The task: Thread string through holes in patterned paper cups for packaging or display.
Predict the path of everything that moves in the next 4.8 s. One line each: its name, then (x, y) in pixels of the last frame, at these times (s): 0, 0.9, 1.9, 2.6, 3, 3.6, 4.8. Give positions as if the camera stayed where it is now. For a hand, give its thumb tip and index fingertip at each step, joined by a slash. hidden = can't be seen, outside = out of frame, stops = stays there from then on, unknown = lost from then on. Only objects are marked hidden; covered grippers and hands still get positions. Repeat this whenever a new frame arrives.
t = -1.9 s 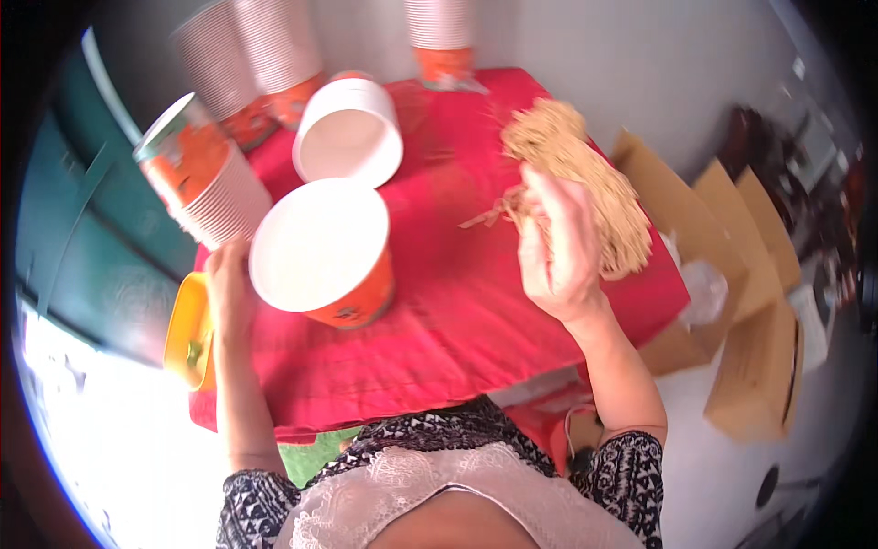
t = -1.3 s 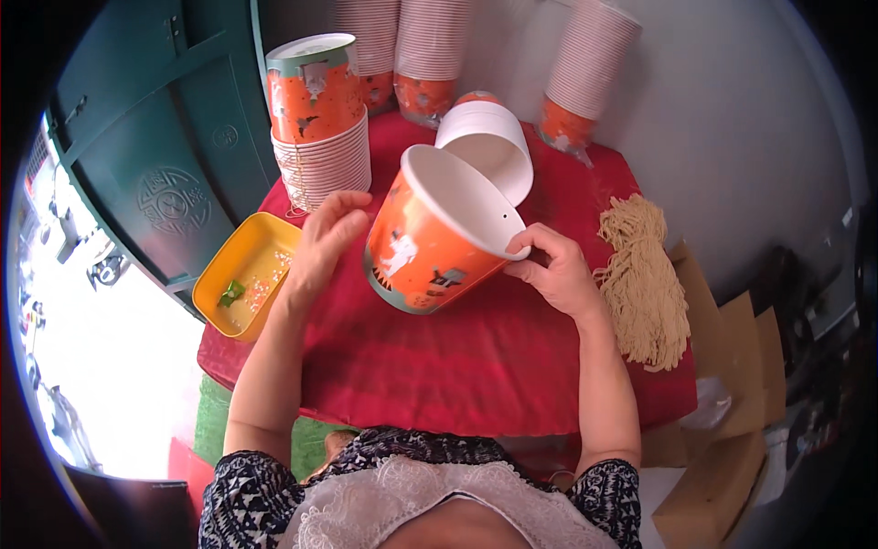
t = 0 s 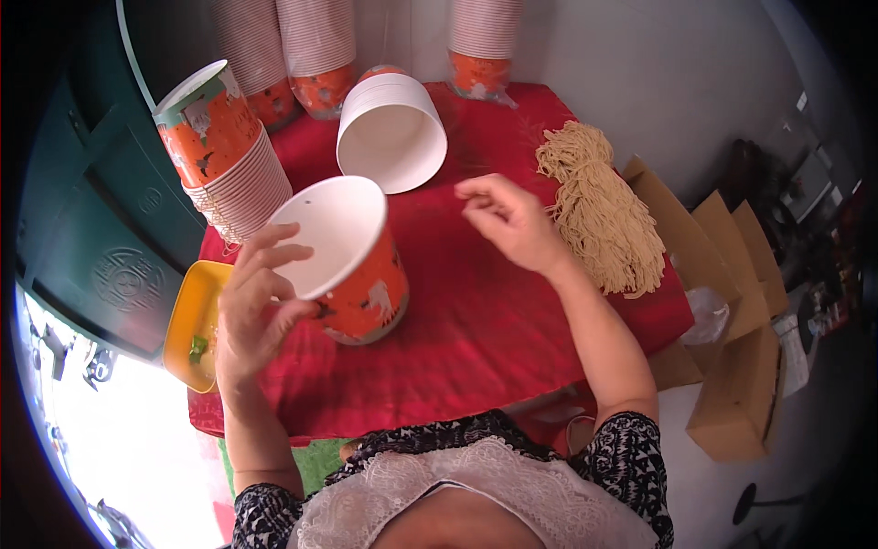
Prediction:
orange patterned paper cup: (339, 261) (319, 251) stops
beige piece of string: hidden (529, 230) (520, 227) (473, 307) (478, 326) (486, 308) (477, 303)
left hand: (324, 311)/(285, 302) (308, 283)/(291, 288) (307, 327)/(308, 339) (370, 341)/(372, 361) (360, 344)/(355, 357) (295, 306)/(296, 301) (317, 245)/(333, 235)
right hand: (471, 213)/(460, 190) (528, 236)/(534, 232) (462, 256)/(469, 257) (383, 351)/(392, 344) (375, 351)/(386, 358) (391, 302)/(404, 318) (379, 286)/(390, 302)

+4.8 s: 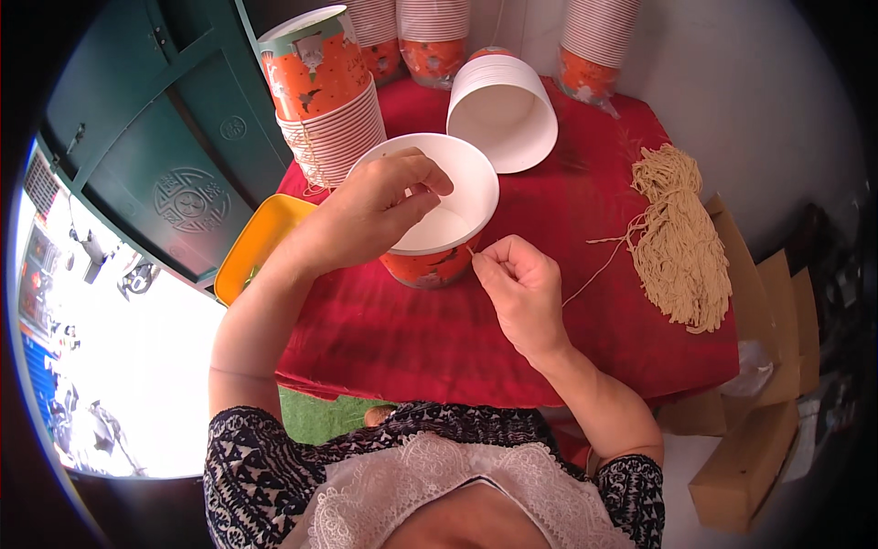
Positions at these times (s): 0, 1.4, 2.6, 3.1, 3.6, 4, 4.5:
beige piece of string: (568, 298) (561, 306) (561, 302) (557, 309) (543, 278) (490, 278) (503, 323)
left hand: (428, 201)/(446, 196) (465, 260)/(459, 259) (474, 239)/(473, 247) (484, 243)/(481, 249) (489, 250)/(485, 248) (484, 246)/(482, 245) (480, 252)/(480, 251)
right hand: (477, 258)/(484, 276) (486, 238)/(476, 273) (487, 242)/(504, 255) (498, 247)/(504, 257) (491, 252)/(494, 256) (481, 284)/(499, 284) (496, 245)/(493, 233)

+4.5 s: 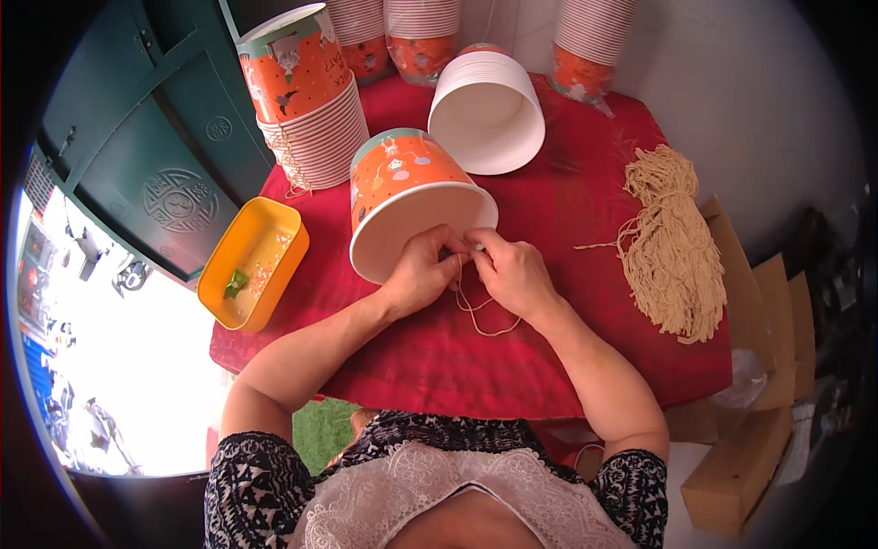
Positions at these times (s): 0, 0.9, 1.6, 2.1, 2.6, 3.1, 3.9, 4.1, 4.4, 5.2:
beige piece of string: (486, 331) (483, 325) (481, 326) (480, 325) (480, 325) (488, 310) stops
left hand: (463, 257)/(462, 256) (462, 255)/(458, 252) (460, 253)/(468, 241) (456, 249)/(449, 241) (457, 254)/(449, 248) (450, 248)/(443, 246) (461, 257)/(461, 249) stops
right hand: (480, 250)/(476, 238) (478, 257)/(479, 255) (480, 239)/(476, 233) (482, 241)/(472, 223) (476, 248)/(476, 243) (484, 262)/(478, 255) (481, 251)/(478, 255) (478, 248)/(475, 253) (484, 245)/(490, 251) (479, 248)/(485, 245)

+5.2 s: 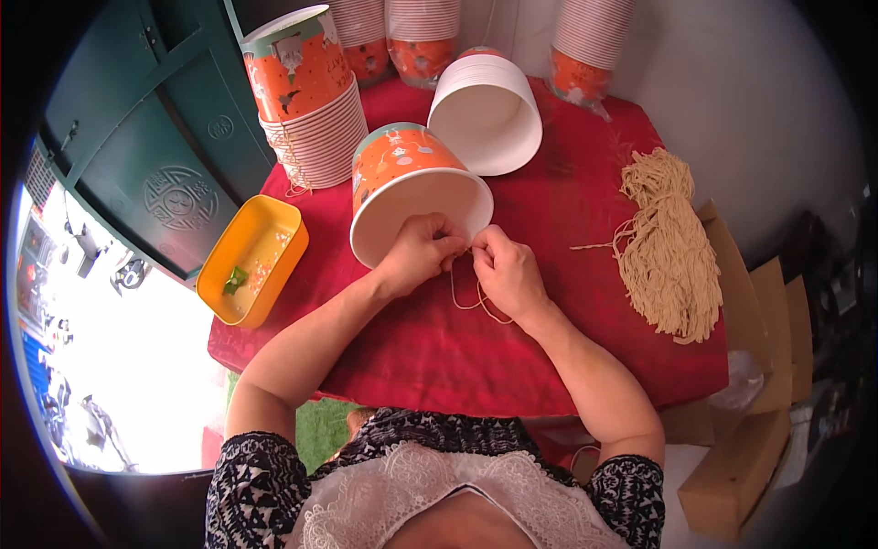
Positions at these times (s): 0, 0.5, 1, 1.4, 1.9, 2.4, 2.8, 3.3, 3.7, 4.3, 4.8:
orange patterned paper cup: (418, 195) (417, 196) (415, 199) (417, 198) (421, 199) (421, 198) (421, 198) (422, 196) (425, 197) (437, 192) (434, 192)
left hand: (462, 241)/(459, 250) (460, 239)/(458, 246) (460, 237)/(459, 248) (461, 233)/(462, 245) (461, 231)/(466, 244) (456, 250)/(456, 246) (456, 256)/(457, 252) (458, 247)/(456, 252) (459, 248)/(456, 254) (453, 256)/(455, 253) (455, 255)/(454, 253)

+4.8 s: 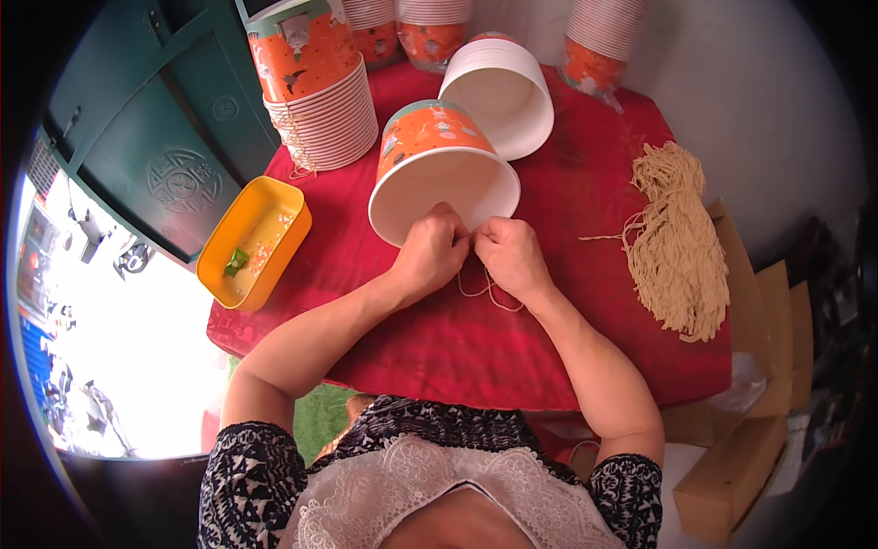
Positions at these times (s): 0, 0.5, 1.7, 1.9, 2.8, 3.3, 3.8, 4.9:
orange patterned paper cup: (440, 176) (441, 175) (431, 175) (429, 175) (432, 170) (443, 206) (418, 201) (383, 237)
beige piece of string: (488, 291) (487, 290) (489, 291) (488, 292) (494, 284) (503, 286) (508, 241) (468, 227)
left hand: (460, 241)/(459, 238) (460, 248)/(462, 238) (450, 238)/(451, 237) (450, 234)/(449, 234) (454, 233)/(446, 234) (466, 280)/(493, 208) (368, 165)/(382, 134) (497, 330)/(497, 316)
right hand: (477, 234)/(476, 238) (477, 233)/(475, 237) (495, 246)/(485, 242) (494, 247)/(485, 245) (485, 226)/(497, 234) (517, 200)/(515, 185) (529, 298)/(525, 262) (547, 277)/(531, 263)

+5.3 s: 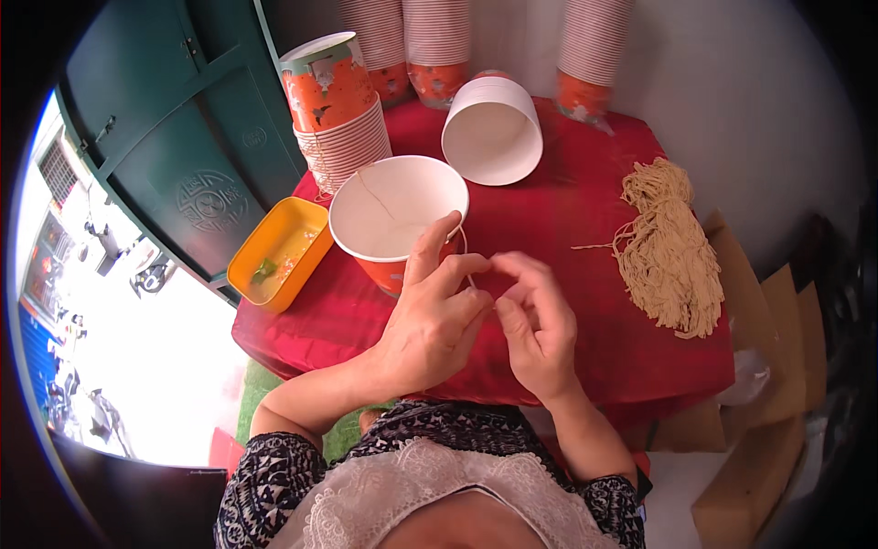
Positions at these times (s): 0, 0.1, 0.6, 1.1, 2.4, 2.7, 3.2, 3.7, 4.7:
orange patterned paper cup: (399, 222) (399, 222) (399, 222) (399, 222) (399, 222) (390, 232) (387, 234) (408, 182) (424, 197)
beige piece of string: (456, 228) (457, 225) (443, 235) (463, 208) (455, 211) (450, 213) (451, 212) (419, 202) (412, 235)
left hand: (477, 310)/(480, 305) (472, 307)/(475, 301) (434, 276)/(430, 259) (409, 285)/(406, 277) (434, 259)/(451, 251) (439, 262)/(441, 264) (432, 244)/(428, 247) (435, 241)/(432, 238) (460, 266)/(463, 259)
right hand: (498, 296)/(507, 262) (490, 301)/(494, 276) (512, 259)/(513, 266) (511, 254)/(515, 260) (465, 268)/(472, 275) (462, 266)/(469, 269) (482, 259)/(468, 233) (468, 247)/(475, 252) (481, 261)/(478, 255)

